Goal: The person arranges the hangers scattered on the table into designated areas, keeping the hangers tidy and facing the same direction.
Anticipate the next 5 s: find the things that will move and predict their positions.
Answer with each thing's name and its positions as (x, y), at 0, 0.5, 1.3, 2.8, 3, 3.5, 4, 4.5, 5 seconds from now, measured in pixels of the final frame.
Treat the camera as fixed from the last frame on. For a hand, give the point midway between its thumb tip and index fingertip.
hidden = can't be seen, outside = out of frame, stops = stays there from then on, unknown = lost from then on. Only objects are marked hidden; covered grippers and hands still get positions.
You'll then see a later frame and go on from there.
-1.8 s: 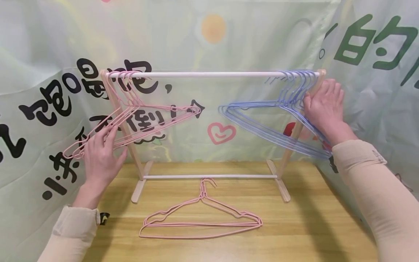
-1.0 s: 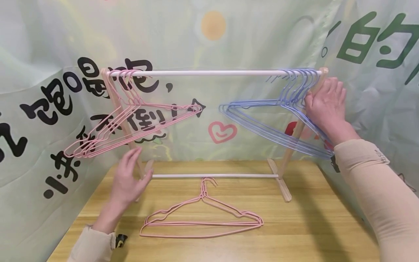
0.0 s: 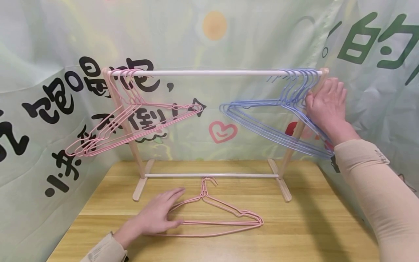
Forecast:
pink wire hanger: (203, 215) (203, 215) (203, 215) (205, 215) (205, 214) (205, 215) (204, 210) (198, 191) (182, 160)
left hand: (188, 206) (188, 218) (187, 220) (189, 221) (189, 221) (188, 220) (186, 214) (177, 199) (158, 174)

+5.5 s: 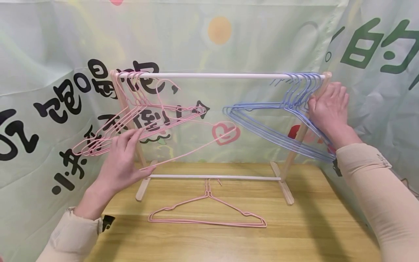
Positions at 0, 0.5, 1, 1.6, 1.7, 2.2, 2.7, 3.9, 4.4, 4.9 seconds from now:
pink wire hanger: (172, 132) (154, 118) (151, 119) (151, 123) stops
left hand: (150, 150) (140, 133) (137, 131) (138, 133) (138, 133) (136, 132) (135, 133) (183, 183) (193, 203) (195, 213)

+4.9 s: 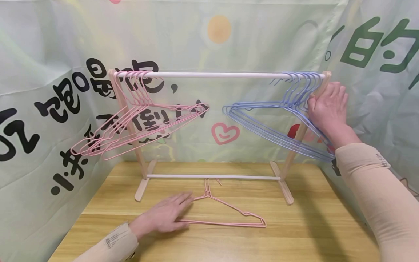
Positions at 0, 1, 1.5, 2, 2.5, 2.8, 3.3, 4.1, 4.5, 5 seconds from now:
pink wire hanger: (207, 209) (207, 210) (206, 211) (205, 207) (206, 200) (205, 196) (200, 178) (186, 141) (173, 128) (159, 119)
left hand: (195, 212) (193, 213) (192, 215) (189, 210) (187, 201) (185, 197) (180, 186) (165, 155) (155, 142) (146, 129)

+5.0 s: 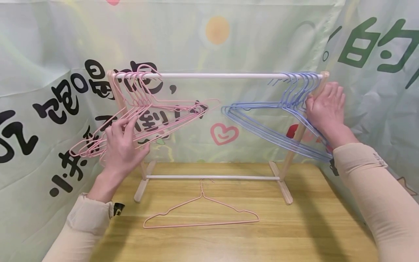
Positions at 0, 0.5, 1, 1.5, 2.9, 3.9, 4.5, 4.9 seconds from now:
left hand: (145, 129) (144, 128) (146, 131) (147, 131) (182, 186) (187, 212) stops

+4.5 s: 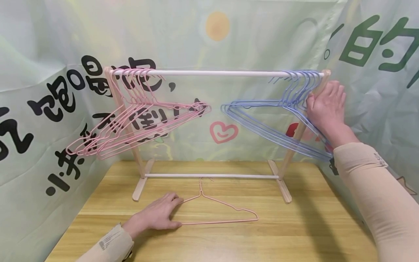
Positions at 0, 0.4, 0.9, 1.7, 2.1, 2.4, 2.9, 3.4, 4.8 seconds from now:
pink wire hanger: (201, 208) (201, 208) (200, 210) (201, 210) (200, 203) (199, 193) (197, 170) (194, 142) hidden
left hand: (186, 214) (186, 215) (183, 218) (181, 214) (180, 206) (178, 198) (173, 178) (167, 156) unknown

